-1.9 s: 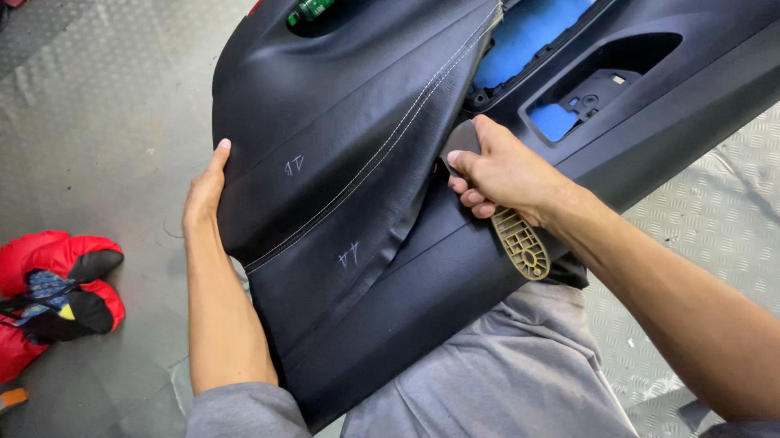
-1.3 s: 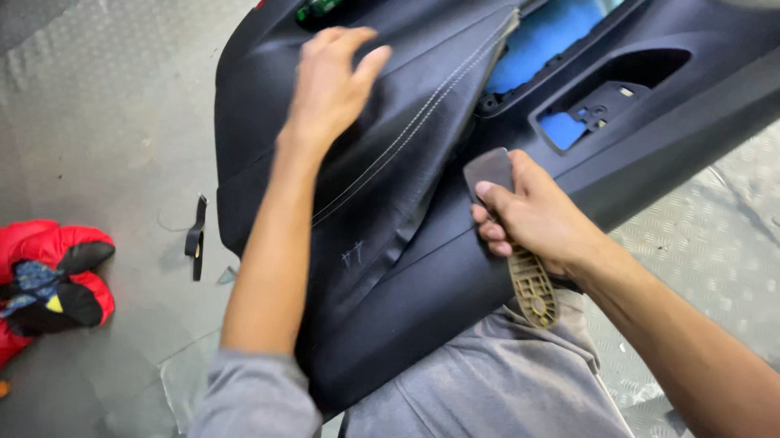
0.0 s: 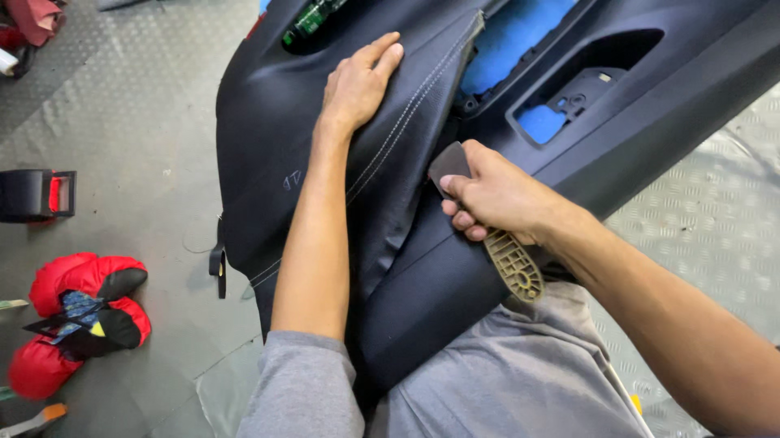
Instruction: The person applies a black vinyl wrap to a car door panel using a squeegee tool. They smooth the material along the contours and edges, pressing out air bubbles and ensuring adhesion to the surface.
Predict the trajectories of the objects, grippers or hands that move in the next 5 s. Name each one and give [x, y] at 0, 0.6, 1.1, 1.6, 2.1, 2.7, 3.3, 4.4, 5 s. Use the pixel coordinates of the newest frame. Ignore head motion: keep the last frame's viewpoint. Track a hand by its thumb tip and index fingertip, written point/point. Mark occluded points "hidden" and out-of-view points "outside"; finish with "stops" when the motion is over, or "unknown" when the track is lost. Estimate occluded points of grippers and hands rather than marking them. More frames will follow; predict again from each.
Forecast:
black car door panel with stitched vinyl: [423, 146] [422, 141] [428, 152] [449, 138] [452, 142] [458, 133] [438, 158] [448, 147] [442, 149]
scraper with yellow and black handle: [487, 224] [491, 219] [489, 221] [576, 224] [586, 198] [591, 163] [591, 177] [514, 224] [519, 212]
left hand: [398, 47]/[392, 33] [396, 44]/[393, 37] [337, 75]/[322, 59] [269, 287]/[296, 282] [287, 292]/[304, 286] [291, 295]/[302, 290] [442, 269]/[435, 217] [447, 196]/[427, 147] [442, 194]/[424, 150]
right hand: [443, 180]/[453, 177] [437, 181]/[447, 177] [441, 181]/[448, 180] [553, 189]/[561, 174] [567, 160]/[574, 145] [575, 119]/[579, 107] [576, 127]/[581, 112] [469, 183]/[463, 186] [472, 181]/[463, 164]

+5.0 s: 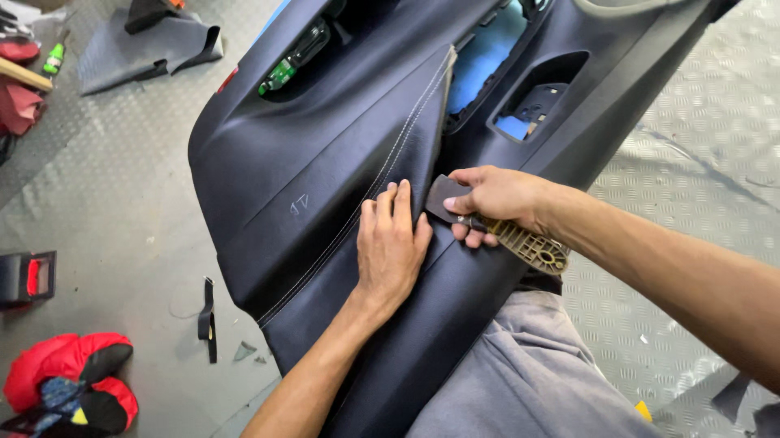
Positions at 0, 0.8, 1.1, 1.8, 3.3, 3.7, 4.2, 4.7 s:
scraper with yellow and black handle: [495, 226] [491, 238] [481, 240] [475, 231] [470, 230] [474, 230] [473, 232] [473, 226]
left hand: [424, 217]/[403, 180] [423, 213]/[401, 179] [421, 211]/[401, 180] [416, 212]/[397, 180] [414, 206]/[395, 179] stops
right hand: [449, 203]/[439, 191] [443, 204]/[442, 206] [449, 201]/[445, 198] [436, 195]/[426, 195] [425, 193]/[421, 190] [433, 195]/[431, 193] [434, 195]/[432, 190] [429, 189]/[425, 187]

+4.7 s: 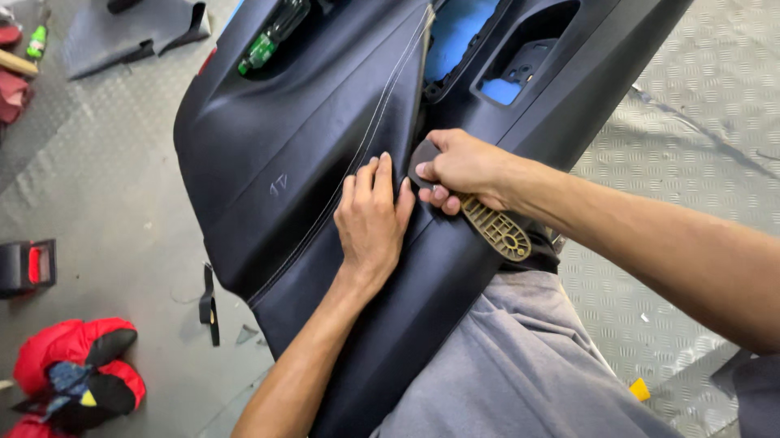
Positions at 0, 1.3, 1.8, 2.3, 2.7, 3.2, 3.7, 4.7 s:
scraper with yellow and black handle: [468, 203] [459, 204] [464, 203] [454, 207] [455, 215] [464, 202] [464, 199] [477, 219]
right hand: [420, 166]/[416, 163] [425, 169]/[422, 174] [427, 171]/[420, 175] [414, 170]/[412, 185] [422, 178]/[423, 179] [426, 167]/[427, 162] [422, 165]/[424, 160] [425, 179]/[426, 179]

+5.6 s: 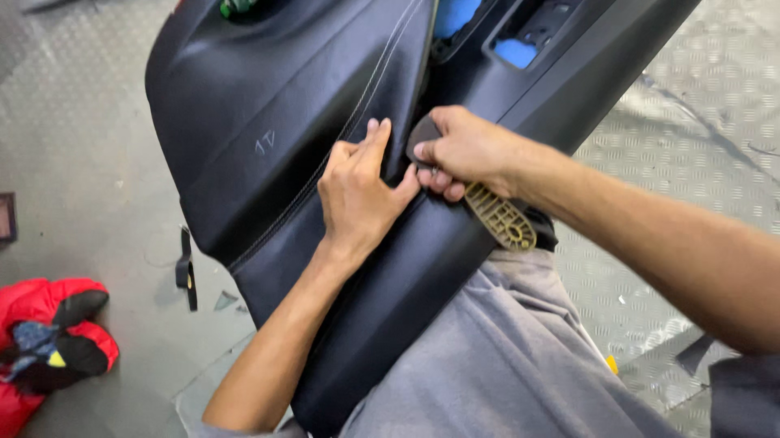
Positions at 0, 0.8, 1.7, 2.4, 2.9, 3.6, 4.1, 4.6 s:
scraper with yellow and black handle: [470, 187] [491, 201] [476, 212] [467, 200] [459, 195] [450, 202] [483, 203] [470, 196]
right hand: [414, 147]/[417, 150] [437, 164]/[430, 159] [444, 210]/[458, 155] [441, 184]/[446, 125] [434, 177]/[434, 125] [428, 169]/[426, 122] [451, 178]/[454, 137] [442, 174]/[443, 137]

